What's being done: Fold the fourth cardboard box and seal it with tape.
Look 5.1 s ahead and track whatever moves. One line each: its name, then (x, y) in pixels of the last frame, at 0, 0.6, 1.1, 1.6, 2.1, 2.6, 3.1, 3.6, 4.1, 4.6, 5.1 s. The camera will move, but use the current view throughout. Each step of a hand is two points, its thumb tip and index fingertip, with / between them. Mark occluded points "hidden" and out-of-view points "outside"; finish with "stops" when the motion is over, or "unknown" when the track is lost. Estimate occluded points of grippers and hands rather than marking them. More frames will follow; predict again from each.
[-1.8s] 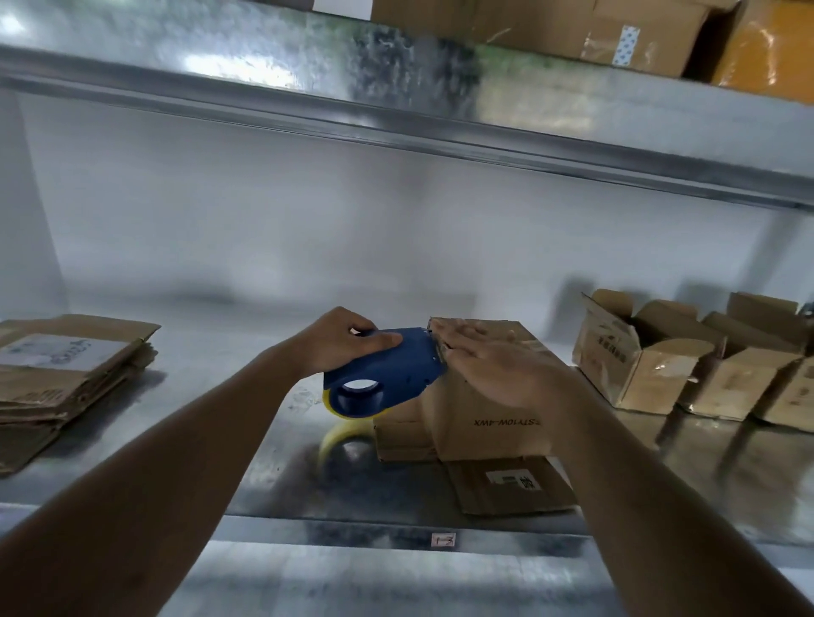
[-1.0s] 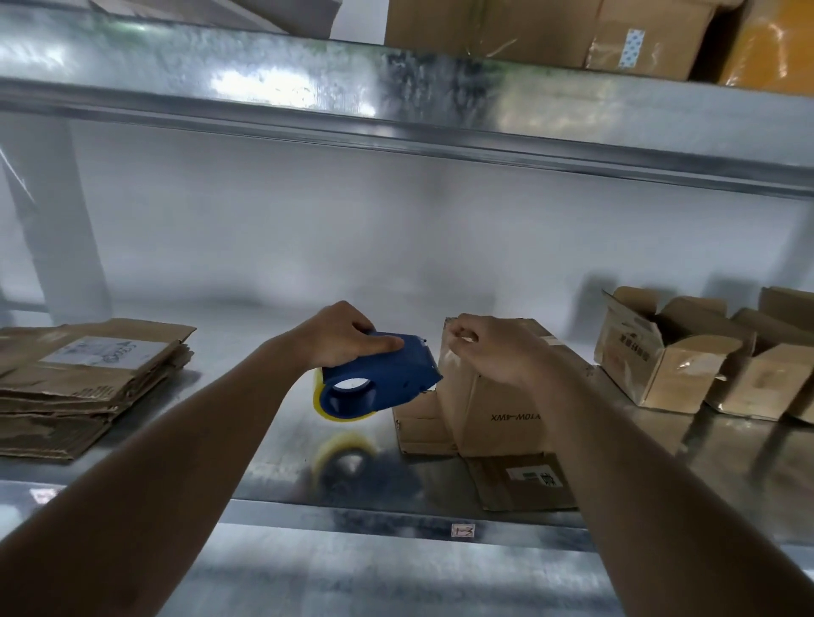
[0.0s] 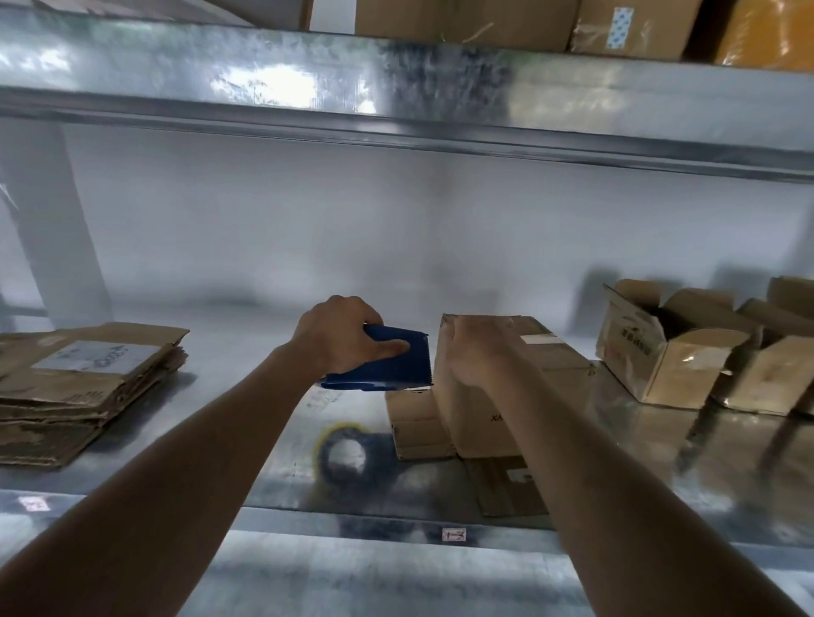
blue tape dispenser: (378, 360) (363, 351) (362, 334) (390, 334) (398, 333) (410, 309) (411, 305) (450, 323) (503, 339) (479, 332) (470, 322)
left hand: (406, 337)/(378, 343) (380, 331)/(369, 338) (367, 325)/(380, 306) (397, 321)/(413, 300) (403, 323)/(415, 305) (401, 310)/(413, 277) (399, 303)/(413, 274) (454, 327)/(456, 293) (516, 344)/(506, 304) (470, 368)/(442, 324) (467, 334)/(464, 290)
right hand: (461, 335)/(457, 333) (477, 349)/(460, 346) (499, 359)/(456, 333) (482, 370)/(494, 331) (499, 379)/(502, 341) (489, 313)/(468, 296) (474, 323)/(471, 300) (514, 342)/(519, 316) (565, 352)/(593, 338) (560, 350)/(594, 349) (576, 337)/(621, 334)

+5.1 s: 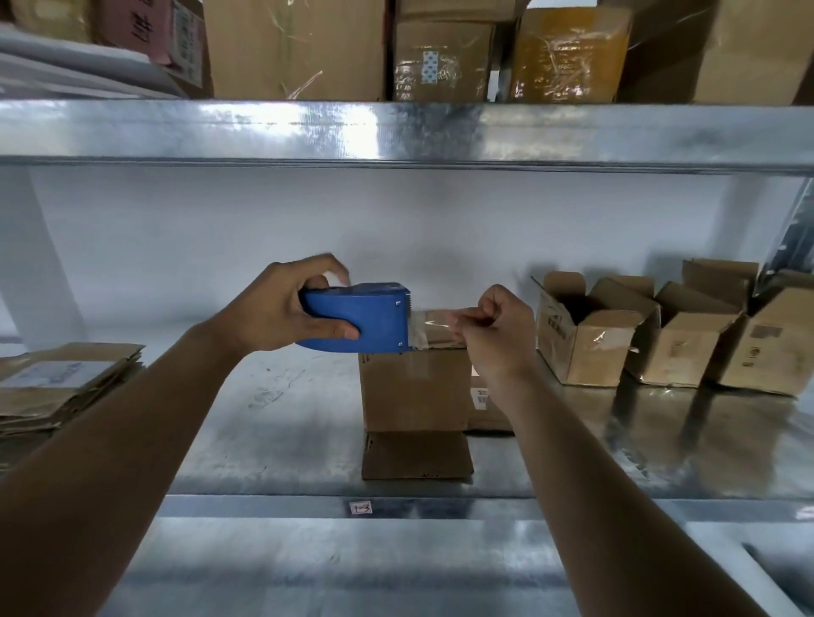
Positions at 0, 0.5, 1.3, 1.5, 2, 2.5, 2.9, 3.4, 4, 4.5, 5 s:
blue tape dispenser: (356, 318) (351, 326) (328, 327) (333, 326) (337, 324) (338, 327) (339, 329) (342, 334) (294, 334) stops
small brown cardboard box: (416, 383) (416, 383) (416, 383) (416, 383) (416, 383) (416, 383) (416, 383) (421, 371) (415, 366) stops
left hand: (352, 328)/(351, 291) (348, 330)/(365, 281) (331, 326)/(347, 294) (336, 326)/(354, 294) (343, 321)/(362, 295) (343, 323)/(360, 298) (343, 326)/(361, 300) (346, 333)/(360, 304) (299, 335)/(313, 305) (291, 328)/(306, 297) (294, 333)/(308, 304)
right hand: (461, 326)/(485, 320) (475, 338)/(499, 328) (481, 345)/(487, 330) (483, 346)/(483, 335) (476, 350)/(482, 344) (483, 346)/(489, 342) (469, 340)/(473, 335) (429, 349)/(422, 323) (414, 331)/(421, 333) (386, 331)/(384, 324) (378, 336)/(382, 321)

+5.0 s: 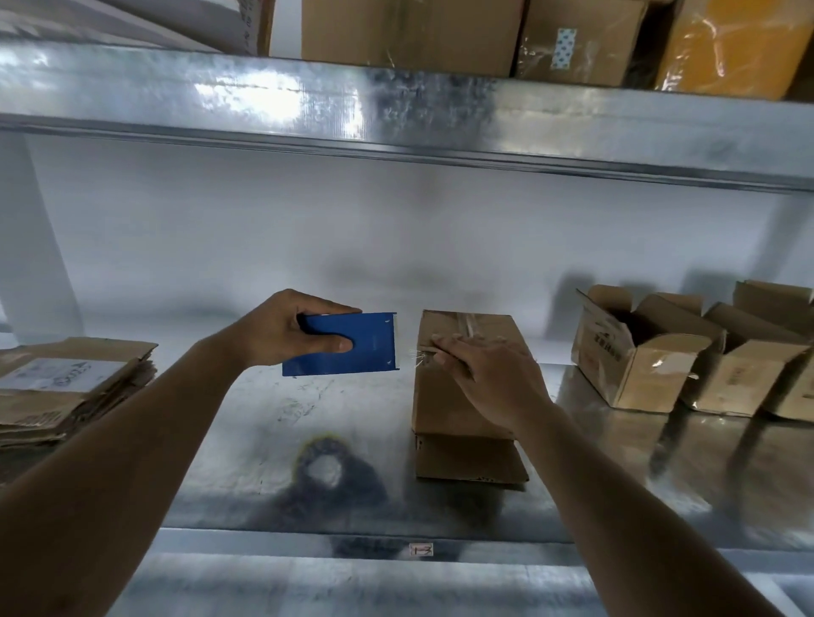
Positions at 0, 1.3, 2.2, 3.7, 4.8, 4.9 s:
blue tape dispenser: (341, 343) (352, 346) (353, 344) (347, 335) (333, 326) (330, 329)
small brown cardboard box: (467, 385) (467, 394) (466, 393) (465, 390) (466, 392) (450, 388)
left hand: (343, 344)/(357, 312) (358, 347)/(374, 319) (359, 345)/(373, 317) (352, 336)/(362, 305) (332, 323)/(340, 289) (328, 323)/(336, 289)
right hand: (438, 352)/(434, 333) (401, 351)/(425, 357) (401, 348)/(419, 355) (416, 346)/(422, 356) (435, 364)/(431, 350) (446, 371)/(437, 353)

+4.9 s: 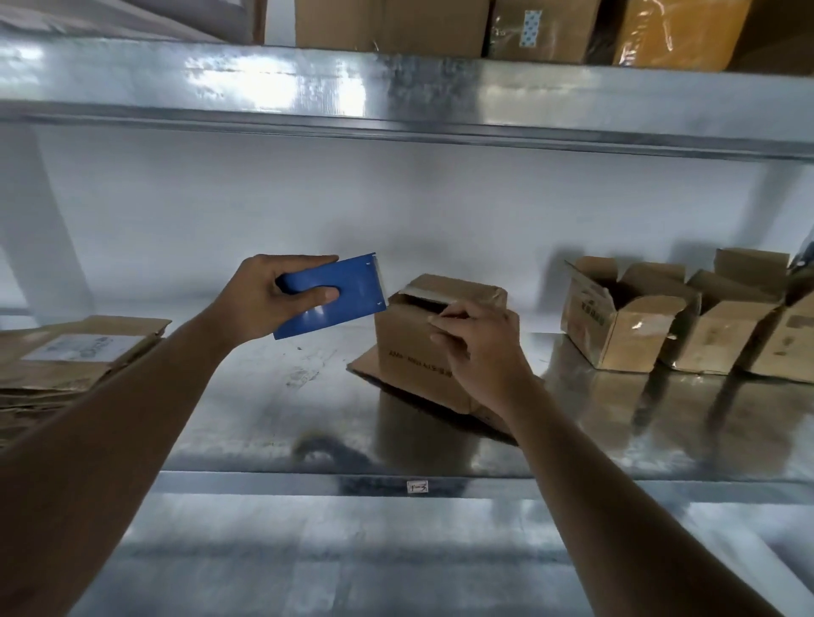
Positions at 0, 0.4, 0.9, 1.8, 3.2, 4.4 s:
blue tape dispenser: (331, 295) (335, 293) (340, 300) (351, 303) (340, 308) (350, 311)
small brown cardboard box: (441, 347) (460, 353) (455, 355) (438, 358) (437, 360) (420, 365)
left hand: (329, 290)/(335, 259) (330, 287)/(338, 257) (342, 294)/(348, 264) (351, 297)/(363, 267) (337, 302)/(350, 272) (346, 304)/(362, 268)
right hand: (437, 332)/(429, 316) (495, 323)/(486, 313) (421, 341)/(457, 320) (427, 346)/(489, 295) (500, 328)/(479, 309) (466, 324)/(464, 302)

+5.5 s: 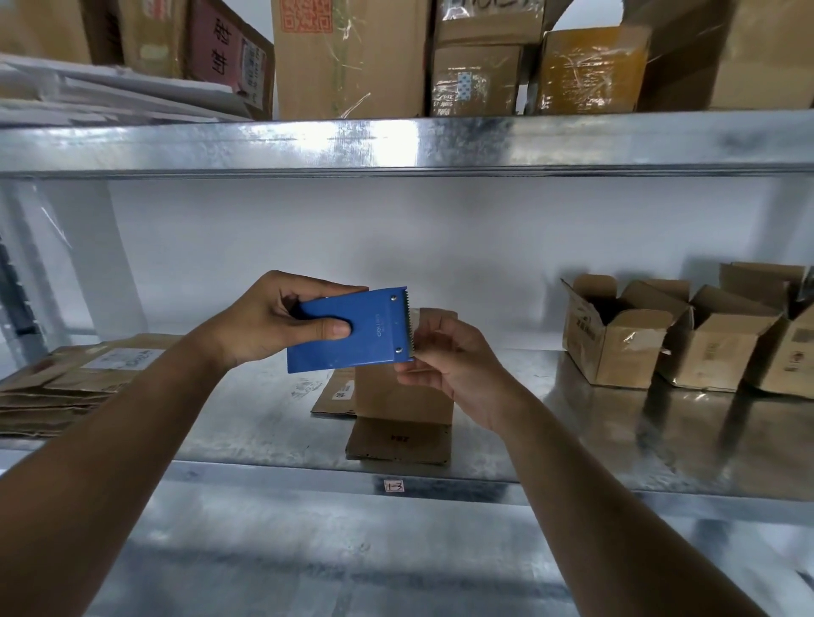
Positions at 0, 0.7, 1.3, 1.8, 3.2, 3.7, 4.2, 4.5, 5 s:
blue tape dispenser: (350, 329) (339, 333) (293, 319) (299, 322) (299, 335) (272, 337) (277, 346) (281, 345) (286, 340)
small brown cardboard box: (404, 378) (404, 378) (404, 378) (404, 378) (399, 369) (398, 369) (389, 366) stops
left hand: (346, 320)/(361, 286) (341, 328)/(359, 292) (299, 318)/(319, 290) (307, 320)/(327, 295) (306, 333)/(323, 307) (278, 336)/(297, 311) (287, 346)/(302, 321) (291, 345)/(306, 322) (301, 344)/(311, 317)
right hand: (408, 352)/(410, 344) (455, 330)/(451, 328) (472, 343)/(459, 343) (460, 337)/(458, 343) (387, 345)/(390, 337) (395, 346)/(388, 337) (349, 326)/(356, 331) (339, 333)/(355, 343) (343, 342)/(349, 350)

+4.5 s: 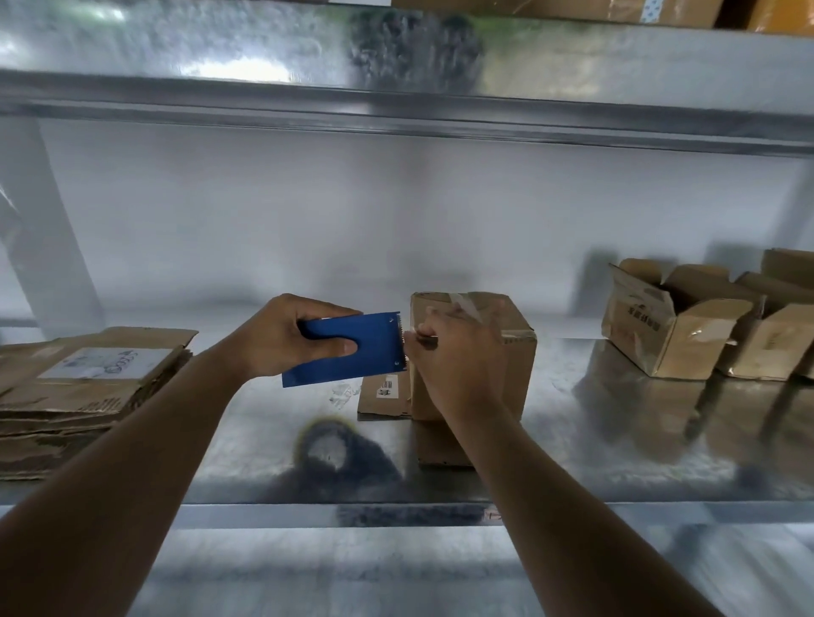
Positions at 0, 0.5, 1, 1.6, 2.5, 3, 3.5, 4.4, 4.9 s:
blue tape dispenser: (346, 347) (352, 341) (351, 340) (350, 344) (336, 362) (334, 375) (311, 379) stops
left hand: (348, 345)/(363, 315) (359, 343)/(371, 309) (354, 341)/(368, 306) (358, 342)/(367, 317) (341, 353)/(341, 325) (346, 361)/(340, 333) (423, 304)/(408, 282) (441, 316)/(443, 319) (461, 317)/(471, 306)
right hand: (407, 329)/(423, 341) (409, 339)/(422, 350) (403, 336)/(410, 341) (408, 340)/(415, 345) (410, 341)/(415, 323) (426, 337)/(435, 318) (520, 325)/(524, 313) (520, 313)/(513, 299) (497, 310)/(490, 303)

